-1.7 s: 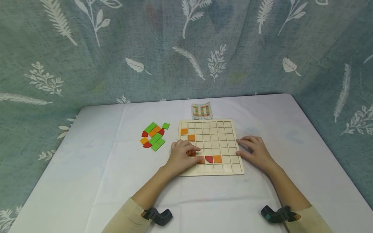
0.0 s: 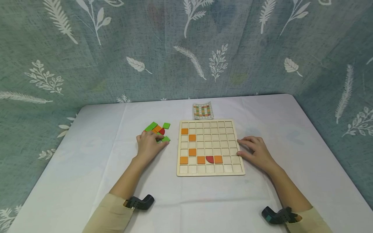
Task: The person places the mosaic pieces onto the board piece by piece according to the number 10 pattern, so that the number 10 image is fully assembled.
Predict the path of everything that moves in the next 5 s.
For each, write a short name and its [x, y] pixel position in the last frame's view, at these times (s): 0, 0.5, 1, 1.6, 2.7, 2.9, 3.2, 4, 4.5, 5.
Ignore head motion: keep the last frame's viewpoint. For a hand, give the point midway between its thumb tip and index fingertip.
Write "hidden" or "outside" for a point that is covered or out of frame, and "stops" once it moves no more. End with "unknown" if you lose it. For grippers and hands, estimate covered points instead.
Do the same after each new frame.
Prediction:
green square tile: [166, 139] [179, 132] [189, 129] [192, 130] stops
green square tile: hidden hidden hidden hidden hidden hidden [156, 146] [162, 145] [172, 142] [185, 142]
left hand: [159, 139] [173, 133] [183, 129] [185, 129] [154, 140] [151, 143] [149, 146] [155, 146] [165, 143] [177, 144]

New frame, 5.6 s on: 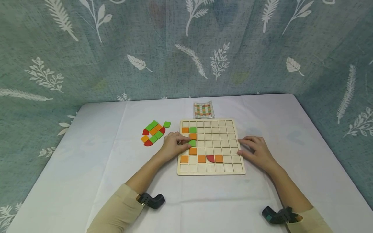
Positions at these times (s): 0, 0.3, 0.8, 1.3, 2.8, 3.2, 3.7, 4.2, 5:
green square tile: [153, 139] [153, 139] [153, 139] [153, 139] [162, 143] [172, 145] [186, 154] [192, 159] [193, 159]
left hand: [185, 142] [185, 141] [172, 138] [152, 137] [157, 144] [167, 146] [181, 156] [187, 159] [177, 150]

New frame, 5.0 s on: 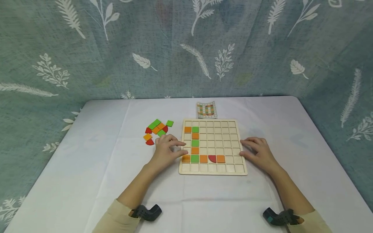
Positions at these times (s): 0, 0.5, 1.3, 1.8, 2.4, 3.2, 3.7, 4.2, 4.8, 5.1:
red quarter-circle tile: [150, 142] [151, 143] [152, 143] [157, 145] [168, 146] [176, 145] [177, 146] [180, 142] [202, 144] [212, 148]
left hand: [180, 149] [157, 146] [147, 142] [150, 145] [162, 147] [168, 145] [168, 147] [171, 143] [193, 146] [203, 149]

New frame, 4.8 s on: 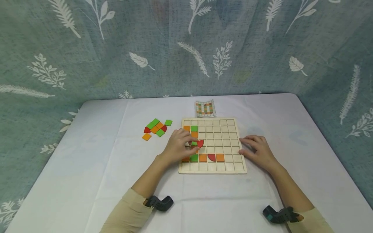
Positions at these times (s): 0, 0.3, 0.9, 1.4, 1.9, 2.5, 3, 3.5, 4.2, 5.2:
red quarter-circle tile: [200, 143] [211, 148] [228, 156] stops
orange square tile: [146, 137] [146, 137] [146, 137] [146, 137] [146, 137] [146, 137] [146, 137] [146, 137] [149, 137] [175, 133]
left hand: [191, 145] [202, 149] [219, 157] [219, 157] [214, 150] [188, 138] [162, 133] [146, 134] [141, 139] [167, 135]

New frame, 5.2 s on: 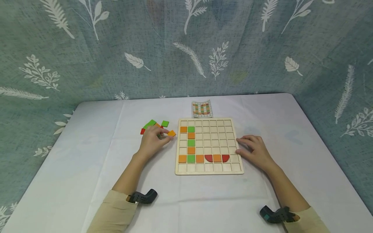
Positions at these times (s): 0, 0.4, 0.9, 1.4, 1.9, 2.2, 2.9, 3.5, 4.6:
orange square tile: [171, 134] [186, 134] [201, 138] [207, 143] stops
left hand: [164, 136] [178, 135] [193, 139] [200, 142] [197, 141] [190, 139] [163, 133] [139, 131] [138, 137]

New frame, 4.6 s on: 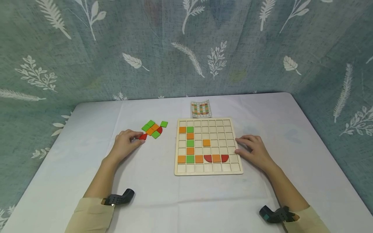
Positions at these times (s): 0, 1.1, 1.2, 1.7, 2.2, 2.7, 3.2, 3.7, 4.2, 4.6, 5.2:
red quarter-circle tile: [143, 137] [147, 137] [149, 136] [167, 131] [185, 132] [200, 131] [204, 128] stops
left hand: [137, 137] [142, 138] [144, 137] [161, 132] [179, 133] [195, 132] [199, 129] [200, 129] [190, 127] [171, 128] [151, 133]

